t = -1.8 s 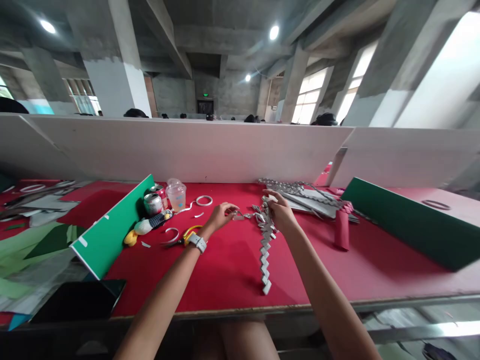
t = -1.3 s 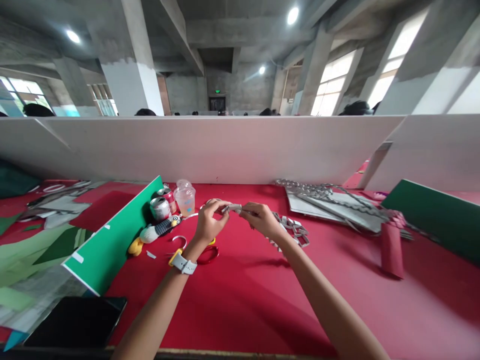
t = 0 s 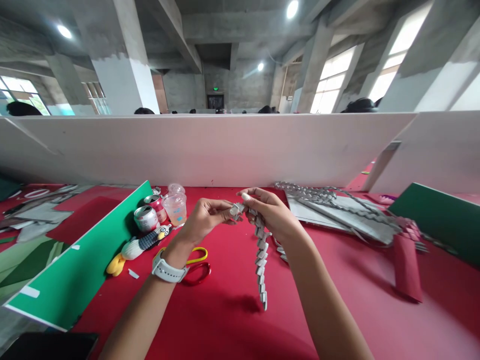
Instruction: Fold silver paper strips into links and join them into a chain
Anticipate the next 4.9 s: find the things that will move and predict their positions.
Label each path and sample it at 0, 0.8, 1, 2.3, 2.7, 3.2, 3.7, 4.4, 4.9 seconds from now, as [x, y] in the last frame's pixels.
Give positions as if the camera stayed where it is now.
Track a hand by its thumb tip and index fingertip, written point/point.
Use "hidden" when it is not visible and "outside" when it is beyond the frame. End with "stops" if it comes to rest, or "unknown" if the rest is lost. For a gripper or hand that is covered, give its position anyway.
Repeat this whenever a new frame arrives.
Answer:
silver zigzag paper chain: [261, 252] [258, 248] [263, 263] outside [254, 347] [246, 337] [250, 339] [251, 339] [253, 343]
folded silver paper link: [235, 211] [227, 199] [230, 202] [219, 241] [216, 265] [216, 261] [211, 257] stops
left hand: [241, 211]/[240, 214] [229, 200]/[229, 195] [237, 212]/[232, 203] [228, 249]/[229, 243] [226, 272]/[221, 272] [228, 269]/[222, 268] [222, 262]/[218, 265] [224, 264]/[224, 261] [226, 267]/[225, 261]
right hand: [242, 196]/[240, 197] [253, 193]/[248, 179] [251, 196]/[243, 187] [235, 252]/[236, 241] [231, 272]/[230, 266] [228, 271]/[226, 261] [226, 271]/[223, 259] [229, 263]/[226, 269] [228, 266]/[226, 272]

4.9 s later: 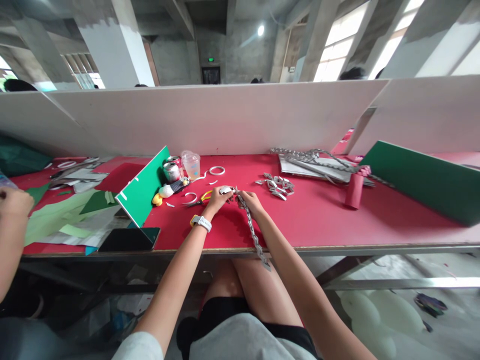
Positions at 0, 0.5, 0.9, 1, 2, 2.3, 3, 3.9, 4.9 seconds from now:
right hand: [236, 192]/[235, 197] [235, 193]/[235, 199] [238, 191]/[236, 196] [238, 191]/[236, 196] [234, 192]/[238, 201] [234, 192]/[238, 200] [239, 190]/[239, 196] [242, 189]/[245, 195] [234, 196]/[237, 192]

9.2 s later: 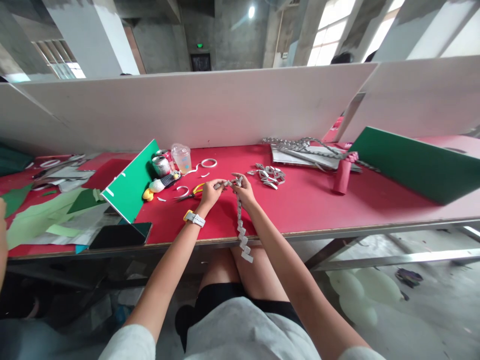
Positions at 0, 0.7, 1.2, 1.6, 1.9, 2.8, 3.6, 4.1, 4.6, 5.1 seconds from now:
silver zigzag paper chain: [240, 221] [236, 222] [235, 223] [232, 223] [230, 222] [230, 220] [230, 219] [232, 221] [234, 222] [237, 222]
right hand: [229, 184]/[232, 175] [230, 185]/[231, 184] [229, 186]/[227, 180] [226, 187]/[224, 181] [224, 186]/[222, 178] [227, 186]/[226, 178] [225, 184]/[232, 185] [227, 183]/[230, 181] [228, 185]/[228, 182] [231, 187]/[229, 176]

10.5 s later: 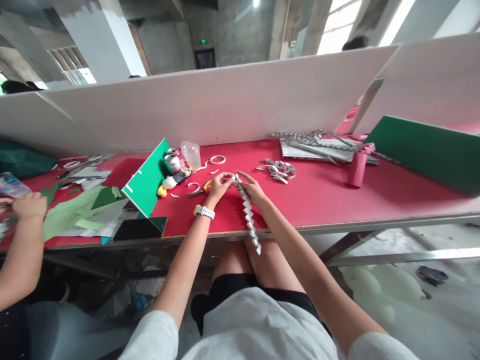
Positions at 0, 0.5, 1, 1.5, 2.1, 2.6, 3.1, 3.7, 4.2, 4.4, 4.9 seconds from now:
left hand: [235, 178]/[233, 177] [235, 179]/[234, 178] [235, 181]/[235, 179] [233, 180]/[233, 177] [233, 180]/[233, 180] [235, 179]/[234, 184] [234, 177]/[231, 177] [235, 179]/[234, 178] [235, 180]/[232, 185] [236, 181]/[231, 187] [238, 185]/[237, 177]
right hand: [239, 185]/[237, 174] [239, 184]/[237, 173] [237, 183]/[235, 172] [238, 181]/[238, 169] [238, 184]/[234, 175] [237, 179]/[236, 175] [236, 183]/[232, 179] [239, 189]/[232, 185] [237, 190]/[232, 191] [237, 192]/[232, 194] [233, 183]/[234, 181]

